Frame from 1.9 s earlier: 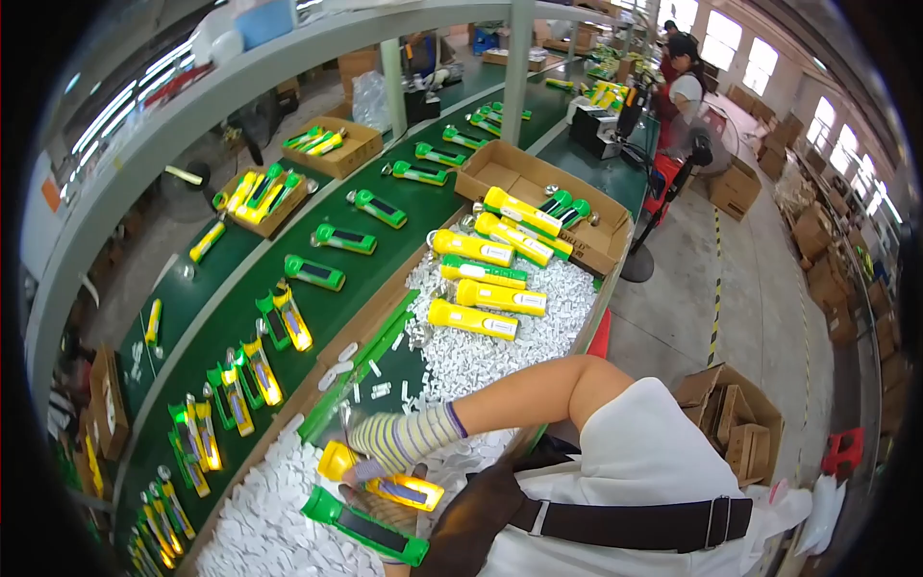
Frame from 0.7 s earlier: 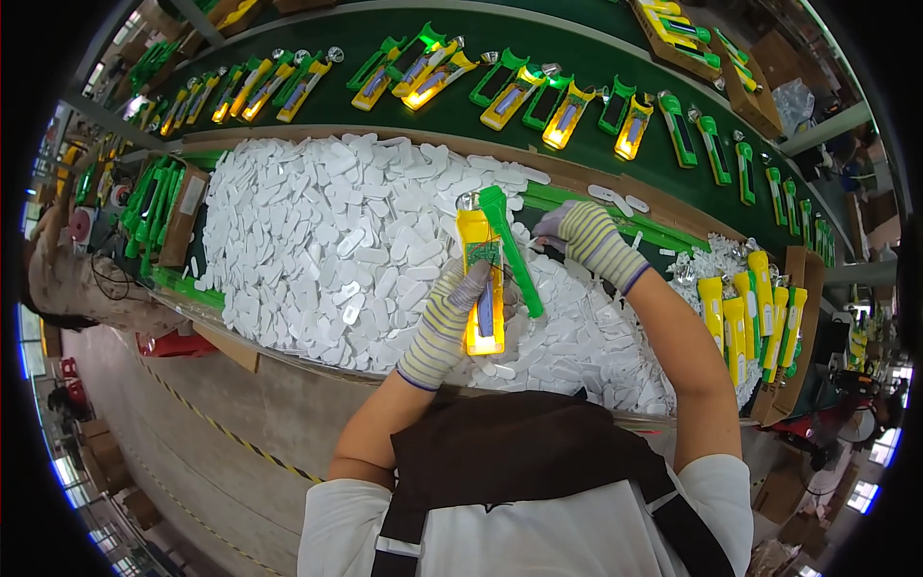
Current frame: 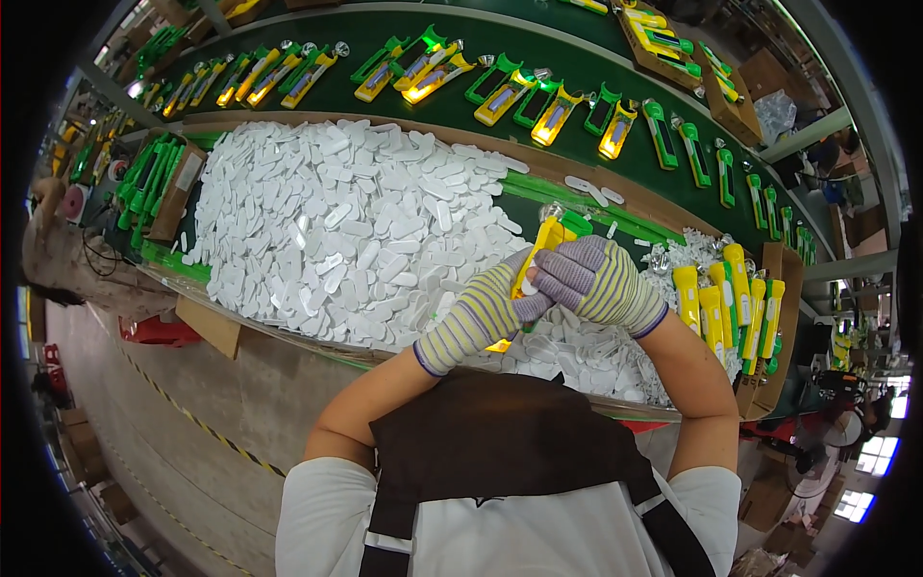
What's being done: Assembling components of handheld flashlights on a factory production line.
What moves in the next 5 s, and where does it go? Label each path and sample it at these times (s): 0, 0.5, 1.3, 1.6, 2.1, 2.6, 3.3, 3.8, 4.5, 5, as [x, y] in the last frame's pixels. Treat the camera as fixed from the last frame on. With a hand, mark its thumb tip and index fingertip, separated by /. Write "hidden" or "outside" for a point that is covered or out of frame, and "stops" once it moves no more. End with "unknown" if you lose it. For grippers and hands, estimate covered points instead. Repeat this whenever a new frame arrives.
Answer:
yellow and green flashlight: [537, 267] [538, 266] [563, 262] [596, 290] [565, 261] [575, 257] [576, 236] [634, 107] [649, 128] [649, 128]
yellow and green flashlight: [611, 124] [611, 124] [611, 124] [611, 124] [611, 124] [611, 124] [611, 124] [678, 139] [520, 248] [485, 297]
white oval plastic cover: [529, 281] [540, 268] [555, 250] [589, 277] [572, 264] [554, 251] [560, 220] hidden hidden hidden
small white switch slider: hidden hidden hidden hidden hidden [580, 263] [583, 223] hidden hidden hidden
left hand: [546, 302]/[542, 263] [531, 245]/[553, 254] [586, 281]/[578, 256] [606, 306]/[602, 279] [580, 265]/[571, 243] [594, 285]/[592, 227] [587, 244]/[573, 210] [645, 136]/[638, 100] [508, 227]/[550, 226] [459, 295]/[512, 285]
right hand: [556, 291]/[533, 274] [562, 292]/[590, 265] [636, 238]/[631, 213] [636, 207]/[612, 214] [589, 289]/[588, 283] [586, 268]/[586, 262] [641, 192]/[635, 181] [673, 145]/[705, 125] [570, 206]/[573, 189] [503, 271]/[516, 236]

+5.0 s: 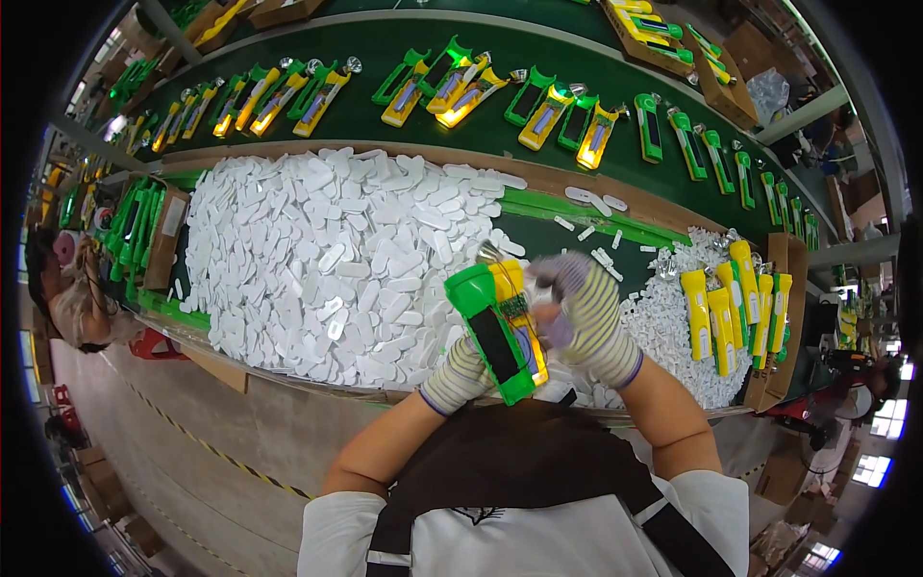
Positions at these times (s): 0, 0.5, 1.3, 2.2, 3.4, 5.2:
yellow and green flashlight: [502, 329] [454, 275] [521, 266] [553, 286] [543, 292] [651, 121]
yellow and green flashlight: [588, 130] [588, 130] [588, 130] [588, 130] [588, 130] [692, 149]
left hand: [477, 335]/[528, 312] [451, 274]/[473, 259] [539, 291]/[525, 252] [545, 269]/[558, 264] [562, 295]/[564, 276] [659, 144]/[673, 142]
right hand: [522, 312]/[531, 268] [464, 348]/[476, 314] [526, 273]/[536, 278] [568, 323]/[584, 292] [573, 251]/[574, 245] [681, 166]/[697, 130]

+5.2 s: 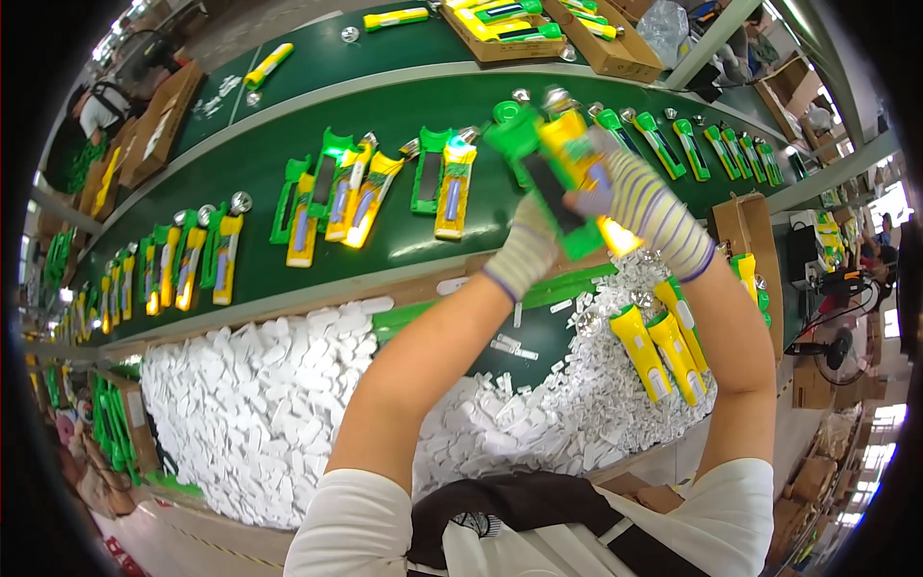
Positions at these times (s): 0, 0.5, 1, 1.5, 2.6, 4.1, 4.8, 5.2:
yellow and green flashlight: [565, 180] [350, 473] [332, 486] [380, 462] [467, 498] [451, 432] [475, 124] [507, 153]
yellow and green flashlight: [444, 182] [444, 182] [444, 182] [444, 182] [444, 182] [444, 182] [569, 139] [508, 281]
white oval plastic cover: hidden hidden [375, 307] [395, 459] [474, 446] [440, 419] hidden hidden
left hand: [532, 172]/[551, 159] [356, 445]/[390, 410] [330, 459]/[355, 439] [427, 451]/[393, 415] [515, 475]/[495, 425] [488, 432]/[461, 376] [513, 148]/[486, 113] [483, 275]/[524, 250]
right hand: [560, 206]/[573, 136] [419, 487]/[412, 465] [381, 345]/[378, 319] [389, 464]/[412, 448] [467, 463]/[472, 426] [464, 418]/[484, 399] [561, 155]/[597, 108] [516, 331]/[536, 219]

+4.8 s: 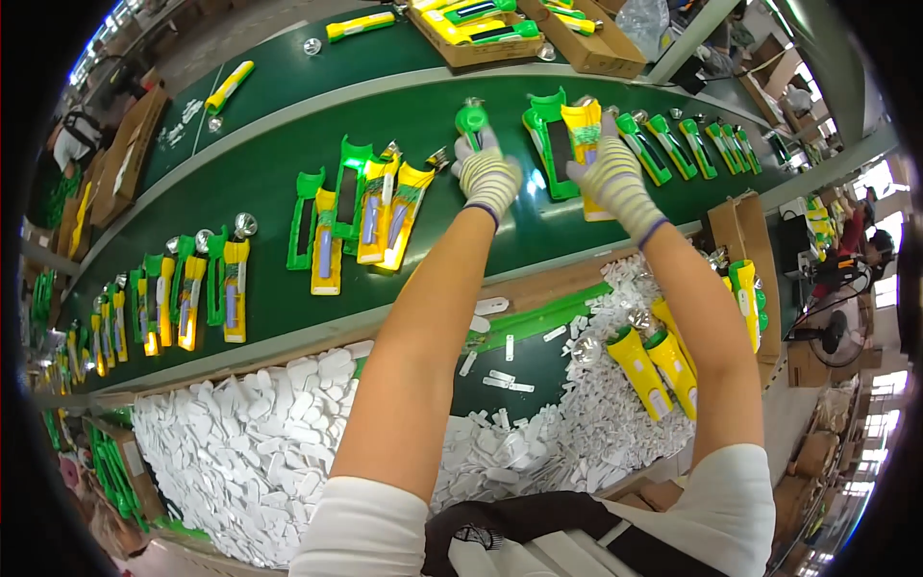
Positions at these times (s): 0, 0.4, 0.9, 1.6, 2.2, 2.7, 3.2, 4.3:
yellow and green flashlight: [475, 137] [520, 171] stops
yellow and green flashlight: [574, 151] [517, 306] [354, 446] [408, 442] [421, 453] [405, 454] [517, 475] [467, 466]
white oval plastic cover: hidden hidden hidden [398, 480] [391, 470] [387, 462] [513, 476] [447, 471]
left hand: [515, 162]/[486, 124] [491, 308]/[533, 279] [306, 478]/[342, 454] [409, 477]/[398, 445] [377, 488]/[412, 448] [386, 483]/[404, 437] [530, 503]/[521, 439] [494, 489]/[468, 430]
right hand: [567, 170]/[604, 119] [527, 367]/[547, 248] [397, 441]/[391, 422] [405, 477]/[392, 454] [458, 483]/[462, 451] [441, 509]/[431, 466] [521, 402]/[509, 392] [478, 491]/[473, 416]

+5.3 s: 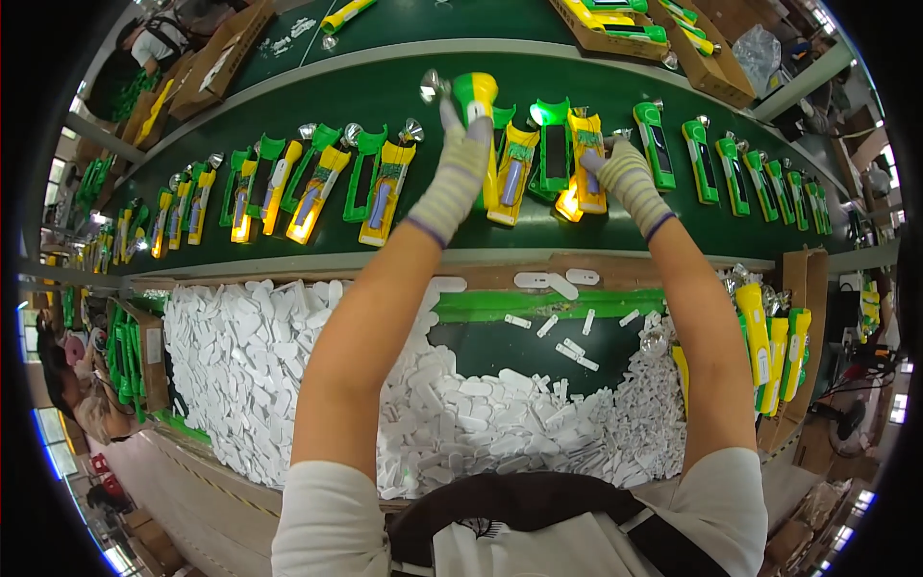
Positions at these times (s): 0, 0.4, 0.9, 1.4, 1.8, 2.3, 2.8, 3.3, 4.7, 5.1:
yellow and green flashlight: [477, 130] [476, 105] [497, 140] stops
yellow and green flashlight: [574, 156] [600, 170] [489, 406] [423, 414] [466, 426] [520, 421] [518, 419] [504, 421] [531, 429] [667, 269]
white oval plastic cover: hidden hidden hidden [529, 375] [529, 387] [510, 427] [505, 411] [499, 396] [513, 408] hidden
small white switch slider: hidden hidden hidden hidden hidden hidden hidden hidden [544, 415] [672, 224]
left hand: [485, 118]/[454, 98] [492, 133]/[477, 101] [472, 358]/[523, 331] [380, 403]/[430, 388] [468, 414]/[479, 397] [534, 427]/[540, 397] [488, 389]/[518, 366] [524, 418]/[517, 368] [548, 439]/[540, 369] [635, 181]/[647, 209]
right hand: [581, 157]/[590, 155] [606, 176]/[623, 160] [520, 408]/[549, 338] [522, 379]/[520, 357] [536, 391]/[530, 370] [516, 423]/[515, 343] [538, 447]/[558, 407] [521, 454]/[527, 414] [544, 415]/[561, 394] [646, 300]/[631, 271]

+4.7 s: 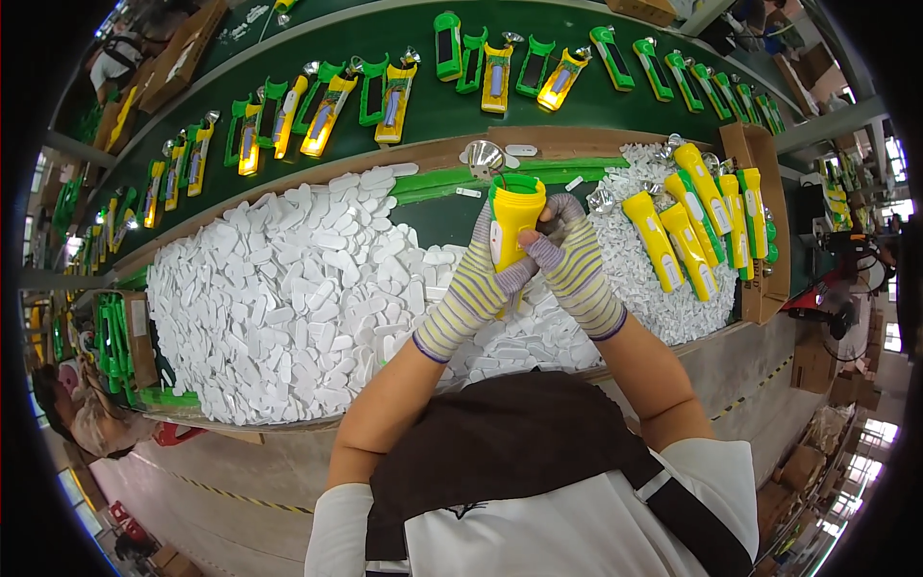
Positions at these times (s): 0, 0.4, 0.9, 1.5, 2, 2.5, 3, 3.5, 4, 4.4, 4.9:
yellow and green flashlight: [513, 238] [592, 94] [563, 47] [581, 51] stops
yellow and green flashlight: [551, 75] [551, 75] [527, 51] [519, 238] [479, 327] [380, 278] [450, 271] [474, 251] [458, 255] [478, 266] [513, 277]
white oval plastic cover: hidden hidden hidden hidden hidden [386, 173] [461, 257] [463, 269] [428, 247] [471, 250] [501, 257]
small white switch slider: [525, 239] [592, 68] hidden hidden hidden hidden hidden hidden hidden hidden hidden
left hand: [536, 266]/[511, 200] [558, 52]/[580, 82] [538, 81]/[524, 39] [387, 188]/[400, 170] [470, 315]/[502, 305] [348, 271]/[388, 257] [464, 282]/[458, 258] [490, 280]/[454, 227] [443, 245]/[460, 224] [520, 268]/[497, 230] [540, 293]/[535, 265]
right hand: [524, 235]/[536, 219] [586, 123]/[572, 115] [569, 73]/[573, 57] [557, 219]/[517, 209] [479, 293]/[496, 273] [410, 173]/[407, 162] [470, 249]/[464, 196] [465, 280]/[456, 199] [495, 316]/[494, 260] [540, 259]/[537, 224] [588, 204]/[577, 182]

